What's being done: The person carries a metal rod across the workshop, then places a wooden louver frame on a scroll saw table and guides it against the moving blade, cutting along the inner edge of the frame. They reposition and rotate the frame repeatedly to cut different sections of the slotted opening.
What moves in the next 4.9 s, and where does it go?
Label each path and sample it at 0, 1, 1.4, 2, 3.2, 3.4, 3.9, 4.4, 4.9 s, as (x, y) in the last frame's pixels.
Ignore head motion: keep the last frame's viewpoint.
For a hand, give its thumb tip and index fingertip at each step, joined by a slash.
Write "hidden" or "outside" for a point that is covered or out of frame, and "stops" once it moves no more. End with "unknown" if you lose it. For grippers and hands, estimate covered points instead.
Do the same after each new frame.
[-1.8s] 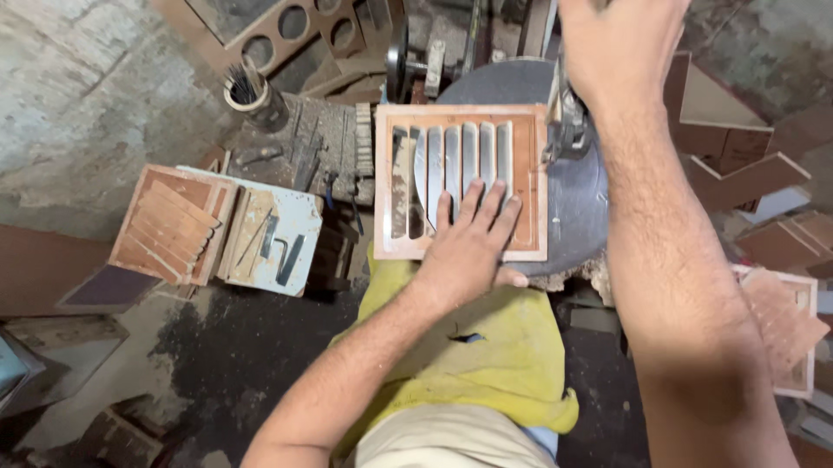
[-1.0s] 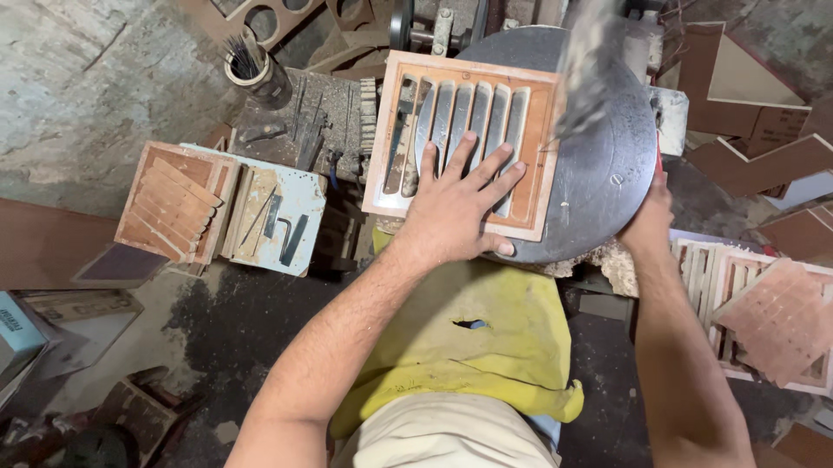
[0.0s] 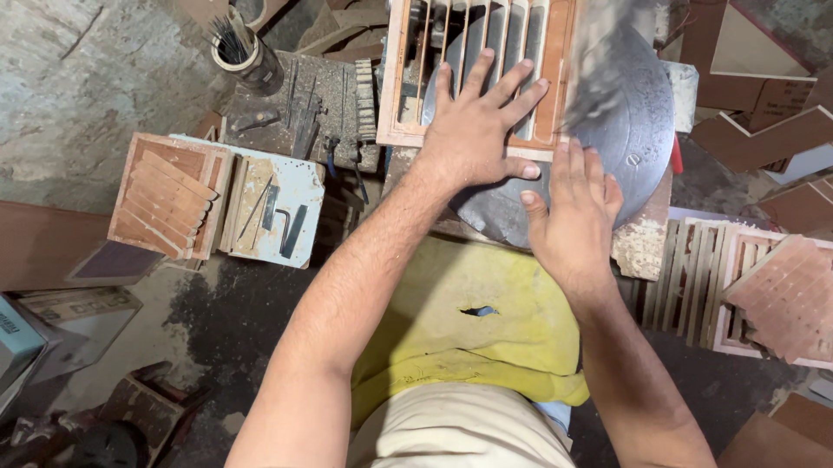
slotted wooden louver frame: (479, 62) (469, 193) (507, 212) (601, 205) (604, 191) (605, 189) (605, 190) (607, 188) (608, 184)
left hand: (534, 180)/(542, 82) (497, 155)/(503, 141) (517, 130)/(533, 114) (522, 166)/(523, 135) (526, 157)/(526, 104) (527, 159)/(525, 106) (527, 156)/(527, 102) (531, 154)/(532, 102) (532, 149)/(529, 98)
right hand: (527, 195)/(564, 147) (558, 161)/(564, 125) (568, 145)/(566, 111) (586, 126)/(581, 85) (683, 226)/(685, 184) (685, 225)/(685, 182) (683, 235)/(682, 193) (686, 230)/(691, 192) (686, 225)/(688, 184)

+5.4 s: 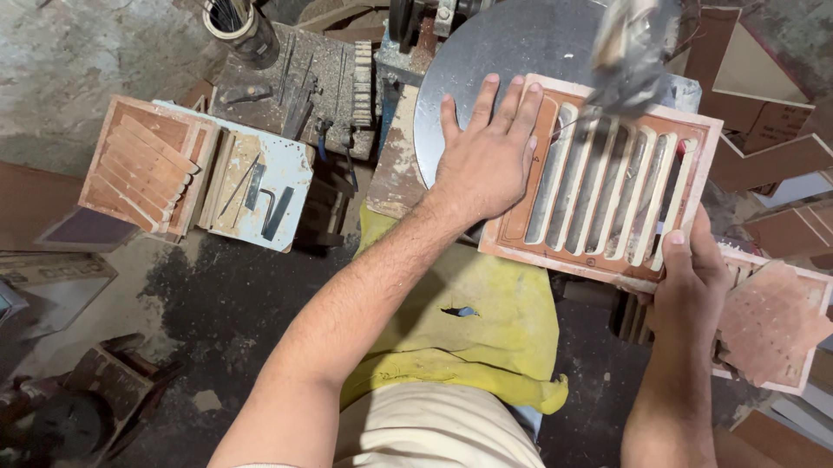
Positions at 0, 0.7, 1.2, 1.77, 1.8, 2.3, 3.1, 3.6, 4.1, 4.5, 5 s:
slotted wooden louver frame: (600, 185) (608, 176) (611, 165) (614, 151) (614, 150) (616, 141) (616, 139) (620, 132) (618, 139) (622, 129) (626, 118)
left hand: (527, 141)/(531, 85) (536, 131)/(539, 75) (538, 117)/(542, 63) (541, 107)/(545, 51) (541, 106)/(545, 50) (543, 96)/(547, 42) (547, 96)/(553, 39) (552, 88)/(559, 31) (530, 147)/(539, 92) (533, 131)/(540, 77) (535, 122)/(542, 66)
right hand: (677, 236)/(683, 194) (683, 227)/(686, 183) (685, 212)/(690, 167) (688, 202)/(690, 157) (688, 201)/(691, 156) (691, 189)/(693, 144) (692, 208)/(689, 169) (696, 190)/(698, 145) (689, 192)/(695, 144) (694, 180)/(699, 136) (698, 165)/(699, 123)

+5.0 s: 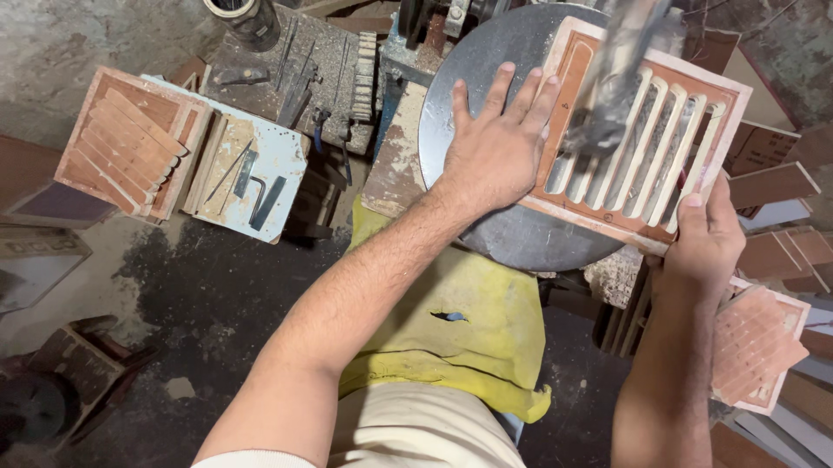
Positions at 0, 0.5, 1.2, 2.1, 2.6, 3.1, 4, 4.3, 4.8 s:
slotted wooden louver frame: (627, 138) (629, 127) (636, 112) (641, 98) (620, 79) (599, 59) (563, 59) (574, 64) (554, 70)
left hand: (537, 134)/(547, 78) (538, 124)/(551, 68) (545, 111)/(557, 53) (547, 96)/(555, 39) (537, 103)/(543, 40) (527, 114)/(544, 59) (523, 159)/(546, 118) stops
right hand: (693, 191)/(698, 149) (695, 182)/(703, 143) (700, 170)/(702, 133) (739, 173)/(786, 161) (530, 182)/(612, 153) (532, 176)/(600, 129) (541, 187)/(574, 140) (536, 182)/(587, 131) (547, 185)/(577, 138)

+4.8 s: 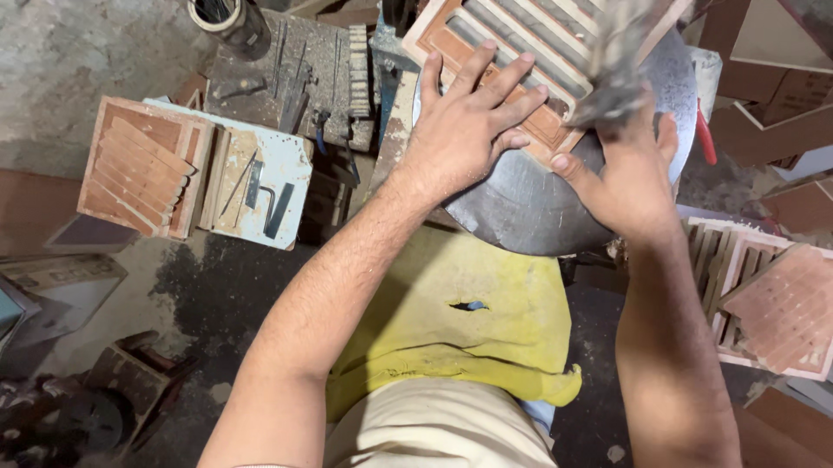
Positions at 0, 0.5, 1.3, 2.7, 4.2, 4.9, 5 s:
slotted wooden louver frame: (547, 42) (530, 46) (514, 44) (449, 86) (463, 177) stops
left hand: (522, 143)/(541, 92) (528, 151)/(540, 96) (528, 148)/(536, 90) (512, 185)/(521, 126) (535, 168)/(547, 100) stops
right hand: (551, 165)/(580, 112) (558, 168)/(582, 107) (569, 149)/(591, 91) (582, 130)/(593, 86) (577, 112)/(586, 72) (555, 222)/(582, 128) (555, 221)/(586, 115)

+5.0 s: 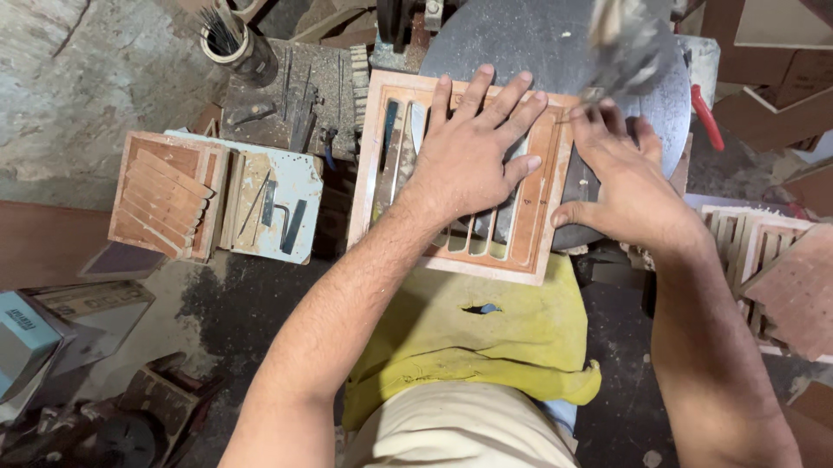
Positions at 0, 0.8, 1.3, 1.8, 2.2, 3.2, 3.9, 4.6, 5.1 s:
slotted wooden louver frame: (462, 175) (463, 167) (468, 163) (469, 159) (455, 167) (464, 154) (466, 150) (469, 145) (474, 141)
left hand: (535, 164)/(540, 96) (539, 156)/(540, 89) (540, 156)/(543, 90) (544, 155)/(549, 90) (536, 170)/(550, 103) (542, 151)/(551, 86) (543, 143)/(547, 77) (544, 138)/(554, 72) (545, 133)/(552, 67)
right hand: (558, 218)/(579, 112) (557, 217)/(577, 114) (561, 217)/(584, 106) (559, 215)/(586, 110) (549, 232)/(585, 125) (562, 216)/(582, 115) (559, 205)/(586, 106) (565, 198)/(595, 85) (568, 194)/(593, 88)

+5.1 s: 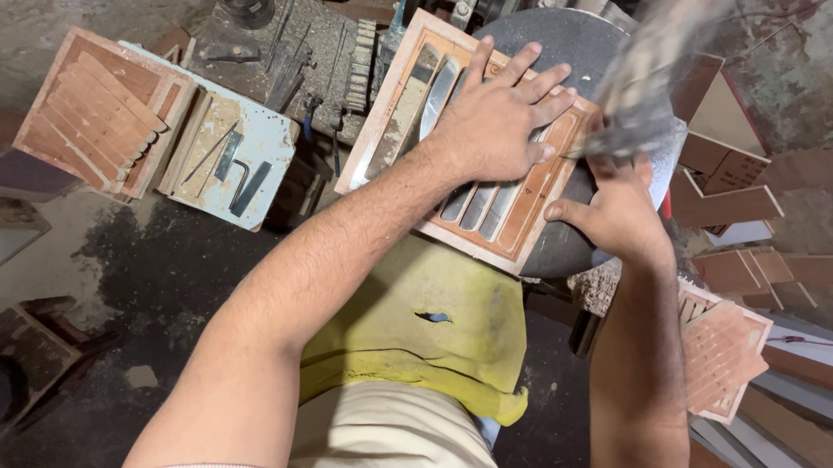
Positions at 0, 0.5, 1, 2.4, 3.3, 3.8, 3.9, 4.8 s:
slotted wooden louver frame: (472, 142) (474, 138) (475, 135) (477, 138) (482, 146) (482, 161) (489, 164) (501, 168)
narrow wooden strip: hidden hidden hidden hidden (485, 271) (340, 124) (227, 112) (125, 103)
left hand: (544, 153)/(566, 92) (546, 150)/(569, 87) (550, 144)/(571, 83) (403, 124)/(401, 106) (485, 267)/(469, 239) (325, 186)/(310, 185) (241, 163)/(225, 170) (157, 109)/(126, 119)
right hand: (545, 216)/(591, 123) (550, 214)/(573, 150) (550, 210)/(578, 142) (482, 251)/(515, 203) (517, 262)/(542, 247) (514, 265)/(535, 246) (511, 269)/(542, 243) (517, 267)/(553, 232)

